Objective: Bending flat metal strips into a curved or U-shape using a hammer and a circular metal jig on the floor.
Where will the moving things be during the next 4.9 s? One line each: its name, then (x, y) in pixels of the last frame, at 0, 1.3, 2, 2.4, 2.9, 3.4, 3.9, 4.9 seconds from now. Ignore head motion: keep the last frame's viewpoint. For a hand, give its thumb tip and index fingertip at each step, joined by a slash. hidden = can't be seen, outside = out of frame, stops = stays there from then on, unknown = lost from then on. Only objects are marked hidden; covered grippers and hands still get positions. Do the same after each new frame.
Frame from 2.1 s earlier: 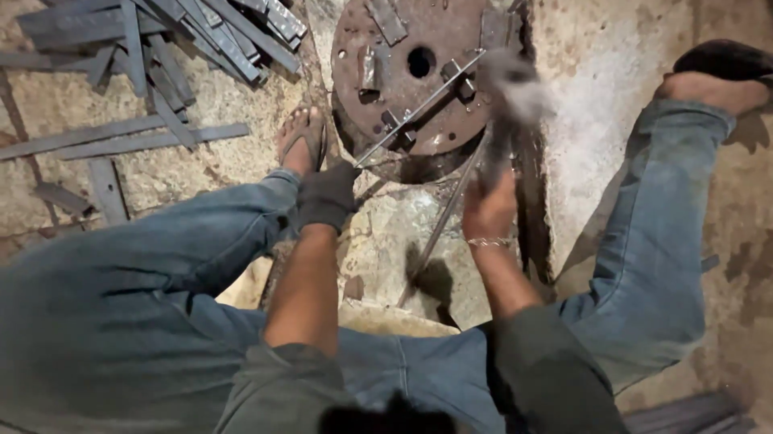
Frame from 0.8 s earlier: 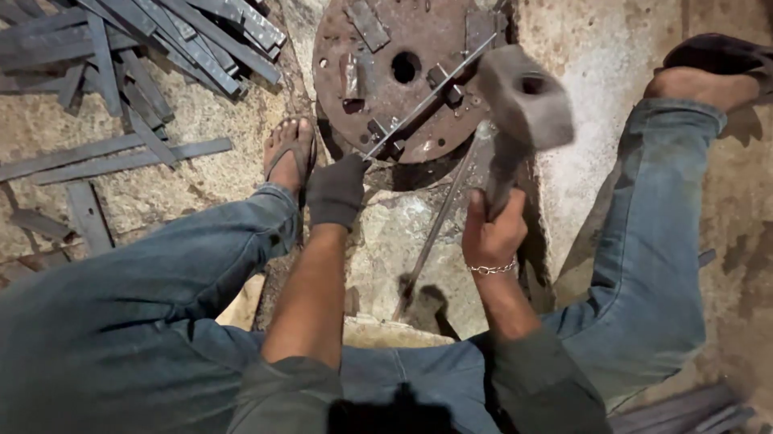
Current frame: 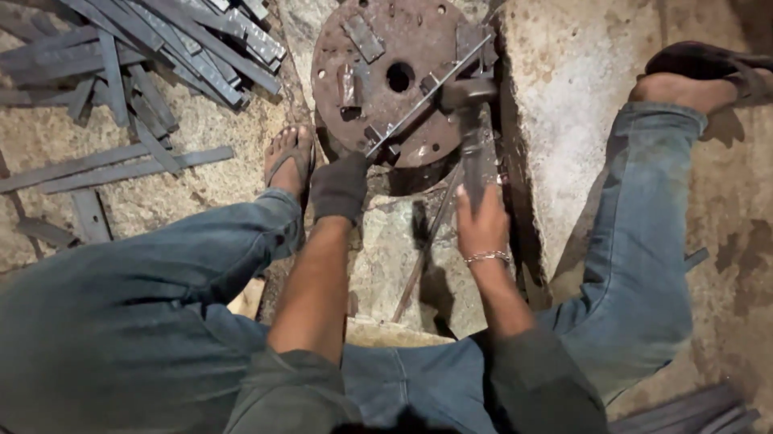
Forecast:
short-handled sledge hammer: (476, 139) (571, 166) (574, 188) stops
flat blue-grey steel strip: (424, 101) (614, 188) (569, 221) (557, 221) (544, 223) (549, 220) (550, 216) (572, 216)
rusty brown straight metal bar: (426, 247) (426, 247) (446, 235) (508, 223) (544, 226) (549, 227) (552, 227) (527, 216)
left hand: (361, 163)/(359, 167) (634, 205)/(646, 236) (448, 234)/(436, 229) (504, 215)/(492, 193) (547, 182)/(541, 162) (545, 178)/(544, 168) (550, 179)/(549, 167) (521, 165)/(530, 158)
right hand: (457, 190)/(477, 193) (570, 183)/(576, 178) (567, 230)/(558, 219) (563, 221)/(558, 213) (555, 216)/(556, 200) (557, 218)/(558, 199) (559, 217)/(558, 198) (589, 222)/(569, 195)

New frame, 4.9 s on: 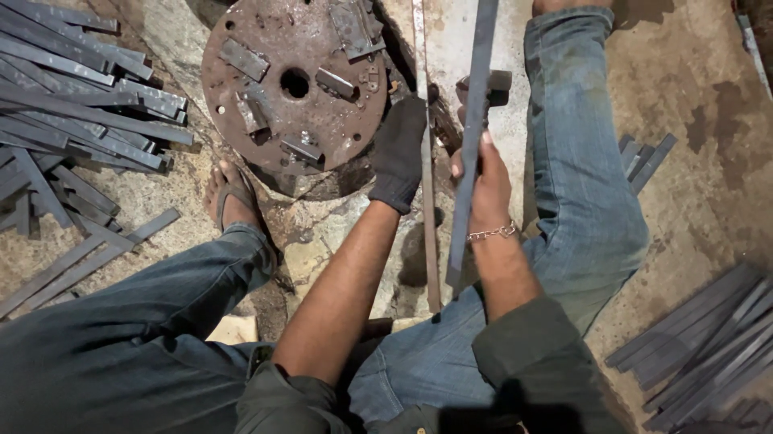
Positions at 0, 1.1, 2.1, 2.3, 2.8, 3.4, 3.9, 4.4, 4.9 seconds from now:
flat blue-grey steel strip: (471, 137) (448, 149) (443, 149) (443, 150) (443, 145) (435, 155) (419, 150) (360, 102) (326, 80)
rusty brown straight metal bar: (426, 154) (434, 156) (427, 155) (427, 156) (426, 155) (417, 158) (385, 204) (333, 208) (333, 208)
left hand: (415, 108)/(424, 98) (430, 111)/(434, 106) (424, 106)/(426, 101) (425, 104)/(428, 103) (429, 107)/(430, 103) (413, 115)/(419, 118) (398, 201)/(390, 204) (331, 157)/(336, 183) (297, 149)/(298, 161)
right hand: (486, 137)/(462, 119) (450, 143)/(457, 123) (451, 143)/(441, 159) (448, 144)/(438, 158) (449, 139)/(442, 160) (439, 143)/(428, 157) (415, 148)/(415, 151) (354, 98)/(369, 108) (319, 87)/(333, 98)

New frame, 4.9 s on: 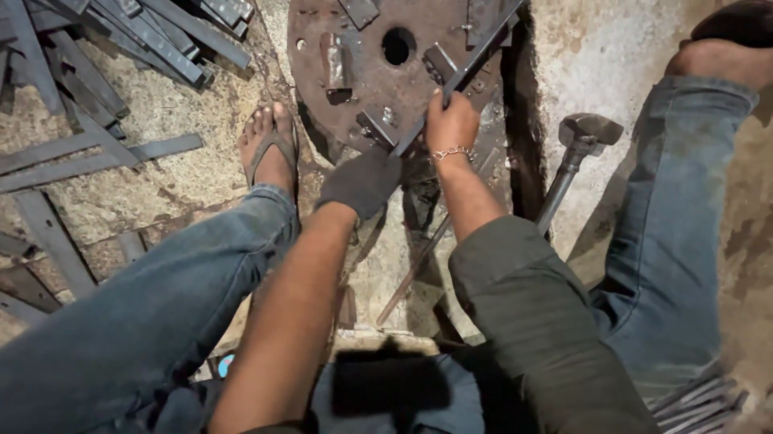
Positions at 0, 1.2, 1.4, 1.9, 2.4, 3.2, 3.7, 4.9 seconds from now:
short-handled sledge hammer: (569, 166) (569, 166) (568, 156) (467, 149) (483, 143) (440, 151) (451, 161) (471, 116)
flat blue-grey steel strip: (453, 87) (442, 80) (440, 83) (433, 87) (433, 89) (435, 82) (445, 76) (420, 101)
left hand: (397, 158)/(384, 164) (386, 140)/(369, 142) (385, 141)/(371, 141) (382, 144)/(367, 147) (370, 145)/(362, 149) (371, 154)/(360, 158) (364, 154)/(358, 156) (365, 158)/(356, 163)
right hand: (435, 88)/(441, 103) (517, 136)/(569, 130) (541, 193)/(571, 197) (466, 198)/(478, 201) (453, 208)/(467, 212) (443, 206)/(462, 198) (444, 219)/(468, 216) (454, 170)/(479, 163)

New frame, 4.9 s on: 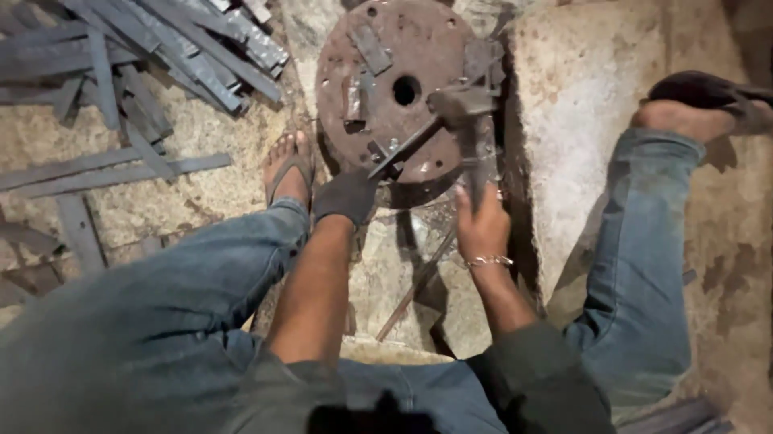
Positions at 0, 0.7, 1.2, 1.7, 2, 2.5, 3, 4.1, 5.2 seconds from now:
short-handled sledge hammer: (471, 147) (455, 155) (463, 157) (460, 177) (440, 180) (443, 182) (469, 180) (626, 224) (626, 224)
flat blue-grey steel strip: (429, 129) (427, 134) (428, 136) (442, 113) (442, 114) (437, 112) (445, 109) (542, 171) (617, 248)
rusty brown straight metal bar: (430, 264) (430, 264) (430, 264) (430, 264) (430, 264) (430, 264) (430, 264) (430, 264) (455, 274)
left hand: (378, 172)/(369, 178) (375, 183)/(365, 181) (376, 174)/(367, 172) (375, 166)/(370, 167) (375, 165)/(370, 166) (379, 161)/(374, 155) (376, 164)/(372, 169) (521, 225)/(520, 247) (470, 265)/(457, 262)
right hand: (455, 187)/(477, 183) (455, 199)/(478, 199) (453, 206)/(472, 205) (454, 219)/(470, 224) (451, 221)/(469, 218) (442, 222)/(461, 217) (453, 219)/(473, 223) (545, 198)/(531, 186) (616, 271)/(607, 262)

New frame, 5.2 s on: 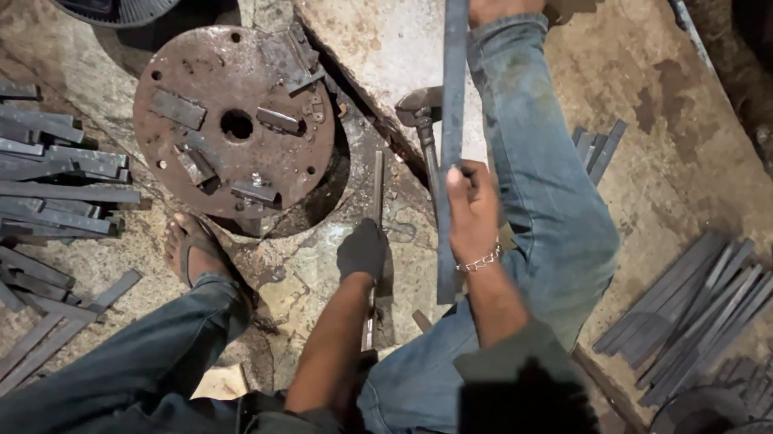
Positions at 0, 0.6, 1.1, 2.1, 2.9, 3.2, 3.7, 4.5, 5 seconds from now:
flat blue-grey steel strip: (451, 151) (401, 163) (393, 164) (394, 160) (430, 144) (413, 147) (392, 156) stops
rusty brown straight metal bar: (374, 247) (380, 176) (379, 175) (379, 177) (374, 170) (372, 169) (371, 171) (373, 175) (376, 175)
left hand: (383, 231)/(375, 234) (374, 135)/(366, 120) (368, 126)/(368, 117) (365, 124)/(368, 116) (357, 114)/(364, 108) (356, 116)/(366, 112) (357, 118)/(361, 112) (358, 120)/(368, 116) (362, 118)/(369, 114)
right hand: (457, 173)/(457, 165) (403, 176)/(406, 182) (397, 180)/(400, 184) (396, 178)/(398, 180) (447, 160)/(425, 134) (429, 162)/(406, 144) (394, 176)/(397, 159) stops

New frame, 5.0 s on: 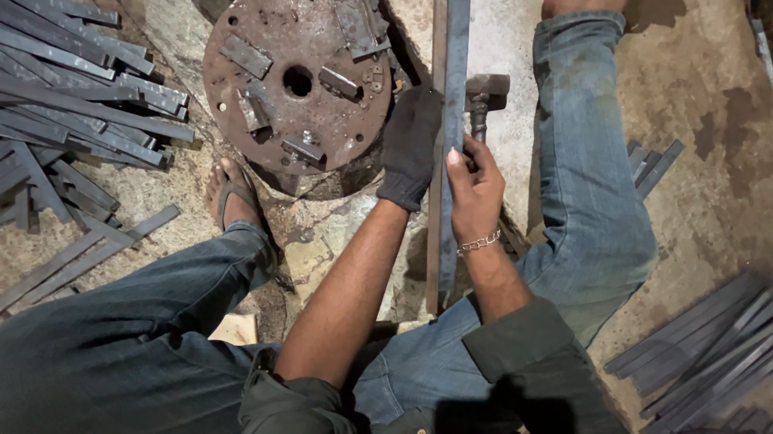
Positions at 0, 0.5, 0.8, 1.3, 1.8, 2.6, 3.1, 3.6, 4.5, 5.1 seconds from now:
flat blue-grey steel strip: (453, 142) (450, 143) (458, 147) (463, 140) (450, 143) (452, 142) (453, 145) (469, 136) (450, 144) (448, 143)

